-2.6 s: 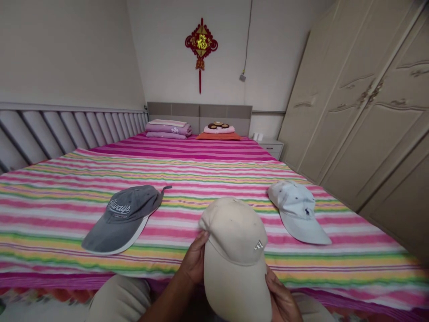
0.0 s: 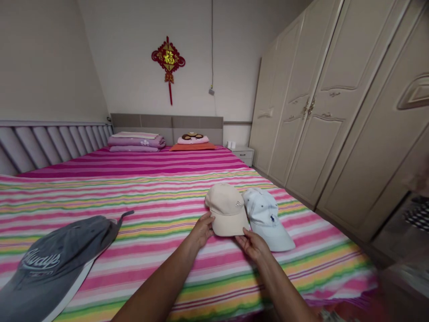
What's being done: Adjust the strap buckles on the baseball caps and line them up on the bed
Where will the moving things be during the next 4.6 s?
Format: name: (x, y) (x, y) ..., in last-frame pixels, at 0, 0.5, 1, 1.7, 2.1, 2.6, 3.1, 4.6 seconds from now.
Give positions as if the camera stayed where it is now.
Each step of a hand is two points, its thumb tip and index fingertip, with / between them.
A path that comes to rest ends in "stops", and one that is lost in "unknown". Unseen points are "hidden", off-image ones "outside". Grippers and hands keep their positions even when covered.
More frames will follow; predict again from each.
beige baseball cap: (228, 209) (228, 219) (227, 223) stops
gray "Always" baseball cap: (51, 265) (51, 265) (51, 265) (51, 265) (51, 270) (50, 270) (55, 244) outside
left hand: (216, 218)/(215, 213) (222, 237)/(222, 225) (216, 256)/(217, 245) (135, 308)/(137, 311) outside outside (8, 279)/outside (130, 299)/(153, 291)
right hand: (242, 228)/(240, 226) (244, 237)/(242, 238) (237, 255)/(242, 261) (187, 314)/outside outside outside outside (199, 292)/(195, 290)

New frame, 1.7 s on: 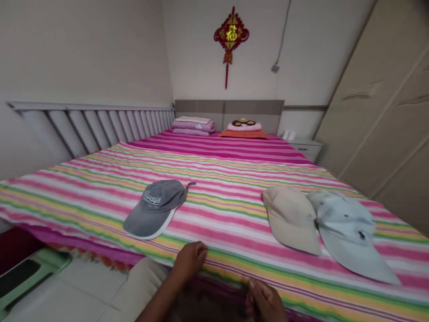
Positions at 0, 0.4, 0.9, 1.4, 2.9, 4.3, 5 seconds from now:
gray "Always" baseball cap: (156, 206) (155, 205) (155, 205) (158, 189) (258, 299) outside outside
left hand: (204, 252)/(206, 255) (143, 235)/(144, 236) (131, 232)/(132, 233) (143, 201)/(141, 199) (204, 244)/(221, 247) (232, 258)/(243, 254) (253, 264)/(253, 261)
right hand: (249, 277)/(249, 300) (243, 282)/(244, 305) (243, 288)/(244, 312) (244, 289)/(243, 312) (275, 267)/(269, 263) (321, 308)/(318, 311) (302, 279)/(289, 273)

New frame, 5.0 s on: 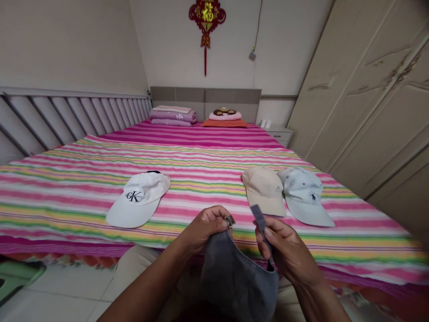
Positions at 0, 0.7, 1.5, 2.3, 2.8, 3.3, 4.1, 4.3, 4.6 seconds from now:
left hand: (229, 223)/(230, 222) (231, 230)/(230, 225) (231, 230)/(229, 225) (229, 234)/(228, 229) (231, 238)/(229, 229) (228, 230)/(226, 234) (226, 232)/(221, 237) (230, 232)/(229, 230) (237, 240)/(240, 237)
right hand: (264, 226)/(257, 226) (242, 226)/(244, 232) (240, 228)/(244, 237) (238, 233)/(237, 227) (236, 232)/(237, 229) (232, 240)/(231, 230) (233, 236)/(233, 239) (238, 229)/(238, 231) (238, 228)/(238, 230)

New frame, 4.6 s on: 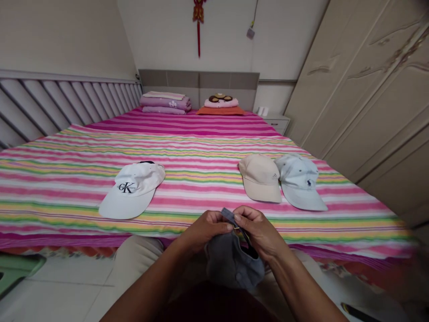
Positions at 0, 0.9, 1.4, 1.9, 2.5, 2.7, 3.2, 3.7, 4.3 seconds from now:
gray "Always" baseball cap: (233, 256) (234, 262) (233, 264) (233, 264) (231, 264) (231, 265) (230, 264) (225, 261) (231, 262)
left hand: (233, 227)/(237, 225) (228, 229)/(228, 229) (234, 231)/(234, 225) (232, 233)/(233, 231) (229, 227)/(231, 229) (228, 227)/(230, 229) (229, 229)/(230, 231) (226, 224)/(226, 224) (224, 224)/(227, 225)
right hand: (235, 215)/(235, 218) (240, 212)/(239, 218) (242, 213)/(242, 219) (240, 217)/(238, 217) (235, 219)/(239, 220) (233, 221)/(238, 221) (232, 229)/(236, 225) (231, 228)/(226, 222) (234, 219)/(226, 212)

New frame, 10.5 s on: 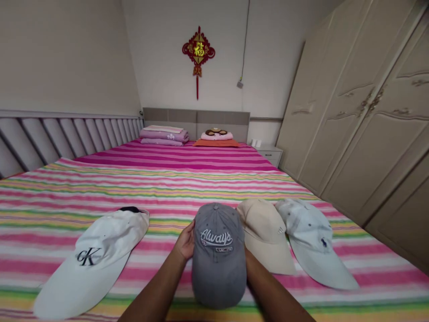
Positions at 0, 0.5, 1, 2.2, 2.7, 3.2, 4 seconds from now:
gray "Always" baseball cap: (219, 251) (216, 230) (216, 230) (218, 233) (220, 233) stops
left hand: (198, 221)/(208, 222) (199, 208)/(206, 208) (200, 210)/(206, 209) (208, 217)/(211, 214) (208, 223)/(207, 218) unknown

